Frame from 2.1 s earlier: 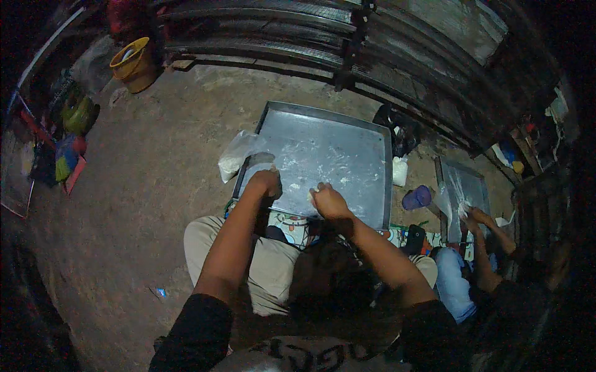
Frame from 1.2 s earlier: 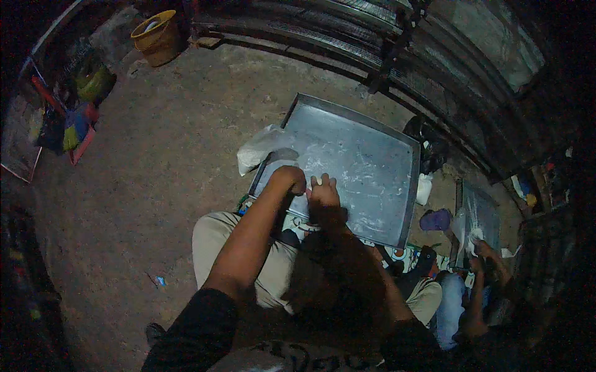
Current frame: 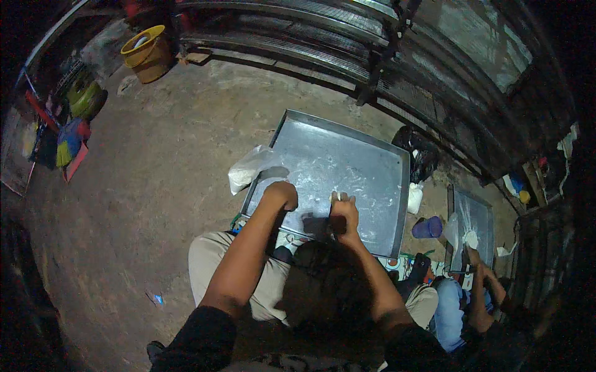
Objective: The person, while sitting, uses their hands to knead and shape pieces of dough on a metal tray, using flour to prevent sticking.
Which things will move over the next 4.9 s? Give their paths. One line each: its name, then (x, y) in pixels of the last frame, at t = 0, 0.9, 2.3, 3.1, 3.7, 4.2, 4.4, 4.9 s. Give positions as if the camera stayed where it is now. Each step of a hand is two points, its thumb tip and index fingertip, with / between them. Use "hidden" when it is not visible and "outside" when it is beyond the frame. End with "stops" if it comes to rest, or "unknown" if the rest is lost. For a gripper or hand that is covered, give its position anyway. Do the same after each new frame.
pale lump of dough: (339, 198) (355, 200) (347, 193) (347, 188) (344, 194) (339, 196) (347, 197) (341, 198)
left hand: (283, 206)/(283, 205) (285, 206)/(285, 202) (351, 211)/(351, 178) (349, 197)/(348, 176) (352, 197)/(348, 170) (345, 195)/(346, 180) (348, 212)/(351, 178) (349, 204)/(347, 186)
right hand: (335, 205)/(335, 196) (353, 208)/(355, 202) (351, 187)/(339, 183) (362, 195)/(348, 179) (353, 194)/(339, 183) (355, 189)/(339, 182) (361, 189)/(346, 181) (358, 189)/(338, 183)

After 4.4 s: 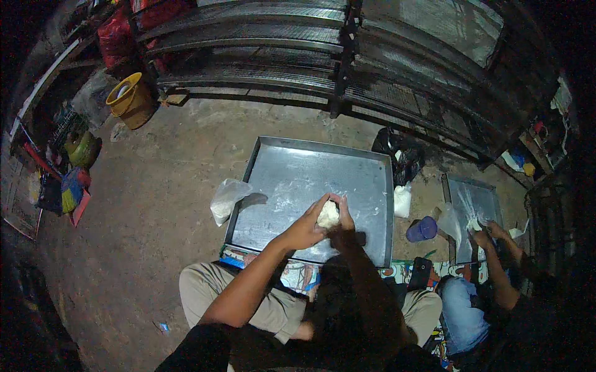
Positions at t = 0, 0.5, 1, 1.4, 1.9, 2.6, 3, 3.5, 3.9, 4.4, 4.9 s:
pale lump of dough: (328, 215) (321, 216) (299, 207) (304, 218) (314, 217) (337, 218) (320, 216) (309, 212) (336, 219) (338, 220) (317, 216)
left hand: (328, 230)/(327, 195) (327, 222)/(323, 204) (296, 192)/(303, 195) (288, 194)/(304, 209) (307, 204)/(311, 198) (334, 243)/(330, 198) (329, 221)/(323, 202) (313, 204)/(315, 205) (329, 233)/(337, 205) (336, 240)/(338, 204) (326, 225)/(315, 199)
right hand: (341, 204)/(328, 198) (338, 204)/(319, 201) (332, 201)/(315, 205) (326, 203)/(310, 206) (329, 205)/(308, 205) (342, 198)/(332, 207) (336, 206)/(326, 196) (321, 208)/(322, 194) (352, 205)/(332, 206) (341, 197)/(334, 211) (337, 197)/(318, 203)

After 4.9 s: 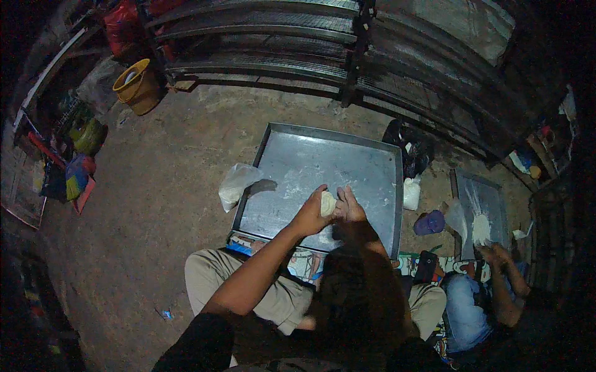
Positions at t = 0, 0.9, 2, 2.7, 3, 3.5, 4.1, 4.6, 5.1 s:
pale lump of dough: (327, 204) (337, 209) (323, 205) (331, 202) (335, 197) (321, 195) (334, 193) (322, 198) (336, 199)
left hand: (336, 213)/(326, 187) (334, 216)/(342, 189) (321, 191)/(332, 196) (320, 188)/(337, 189) (326, 195)/(339, 183) (319, 184)/(328, 184) (316, 183)/(338, 178) (321, 187)/(329, 187) (342, 216)/(341, 183)
right hand: (348, 185)/(329, 191) (347, 195)/(331, 190) (324, 201)/(329, 185) (330, 200)/(328, 209) (338, 194)/(331, 210) (336, 193)/(321, 199) (339, 193)/(327, 200) (335, 200)/(321, 202) (340, 196)/(331, 204)

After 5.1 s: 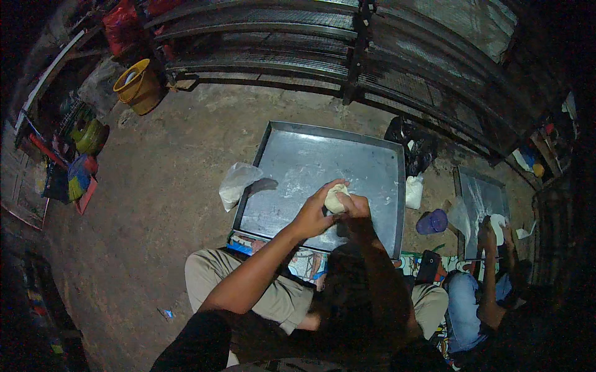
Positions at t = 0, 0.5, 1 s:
pale lump of dough: (336, 198) (323, 191) (331, 197)
left hand: (342, 215)/(342, 182) (323, 183)/(329, 184) (334, 194)/(344, 188)
right hand: (340, 194)/(332, 202) (333, 206)/(321, 198) (330, 203)/(327, 202)

